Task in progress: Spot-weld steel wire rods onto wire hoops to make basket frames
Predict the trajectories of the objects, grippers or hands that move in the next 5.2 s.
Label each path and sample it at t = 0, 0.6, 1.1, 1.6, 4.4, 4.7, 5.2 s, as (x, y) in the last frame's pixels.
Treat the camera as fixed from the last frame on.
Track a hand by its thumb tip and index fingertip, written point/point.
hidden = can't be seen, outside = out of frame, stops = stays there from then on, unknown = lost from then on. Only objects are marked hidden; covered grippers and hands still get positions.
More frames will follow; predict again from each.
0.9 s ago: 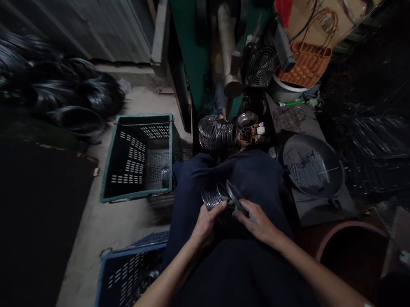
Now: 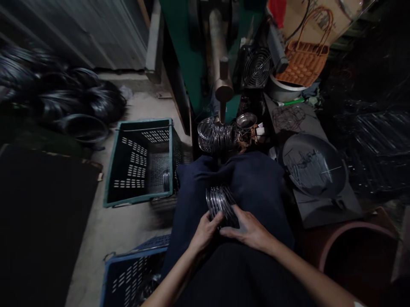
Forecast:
bundle of steel wire hoops: (221, 204) (226, 197) (227, 197) (233, 204) hidden (159, 179) (159, 179)
left hand: (224, 211)/(227, 209) (232, 212)/(233, 204) (237, 212)/(237, 205) (243, 228)/(242, 219) unknown
right hand: (222, 231)/(226, 214) (233, 218)/(232, 218) (234, 217)/(234, 203) (228, 185)/(214, 190) unknown

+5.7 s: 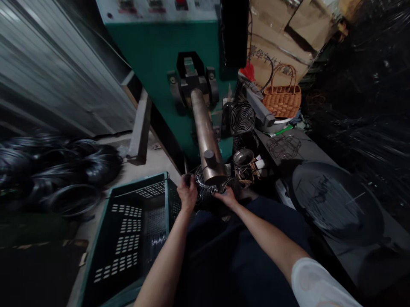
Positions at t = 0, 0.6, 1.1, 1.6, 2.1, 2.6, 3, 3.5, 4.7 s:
bundle of steel wire hoops: (206, 188) (219, 193) (230, 191) (262, 201) outside outside outside outside outside
left hand: (193, 177)/(194, 177) (195, 179)/(196, 179) (218, 192)/(216, 189) (266, 227)/(269, 224) outside outside outside outside/(255, 297) outside
right hand: (213, 193)/(216, 188) (227, 191)/(228, 185) (234, 185)/(234, 181) (270, 196)/(267, 188) outside/(287, 299) outside/(277, 287) outside/(277, 287) outside/(276, 284) (270, 305)/(270, 286)

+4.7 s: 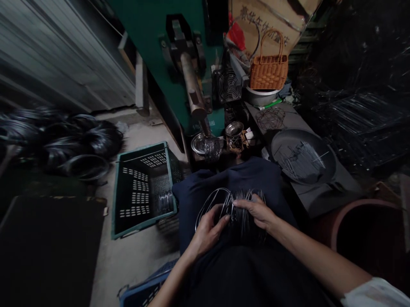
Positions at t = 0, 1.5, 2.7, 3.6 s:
bundle of steel wire hoops: (245, 214) (246, 211) (251, 211) (233, 204)
few larger wire hoops: (213, 210) (204, 201) hidden hidden
left hand: (229, 215)/(231, 208) (200, 200)/(201, 203) (251, 231)/(252, 217) (244, 219)/(245, 206)
right hand: (236, 202)/(239, 199) (247, 205)/(249, 199) (246, 207)/(246, 199) (237, 203)/(235, 196)

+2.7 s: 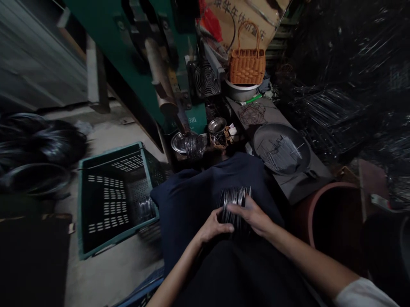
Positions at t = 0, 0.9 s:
bundle of steel wire hoops: (236, 207) (217, 203)
left hand: (236, 228)/(238, 213) (228, 217)/(230, 203)
right hand: (230, 205)/(231, 196) (220, 202)/(219, 194)

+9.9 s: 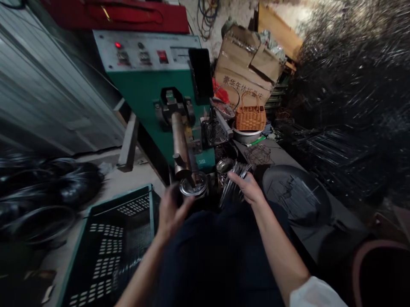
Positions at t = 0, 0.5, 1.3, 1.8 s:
bundle of steel wire hoops: (234, 185) (232, 299) (234, 277) (234, 273)
left hand: (200, 205)/(190, 185) outside/(233, 283) outside/(245, 283) (243, 305)/(247, 284)
right hand: (228, 173)/(228, 170) (232, 248)/(223, 268) (237, 285)/(231, 268) (236, 291)/(233, 273)

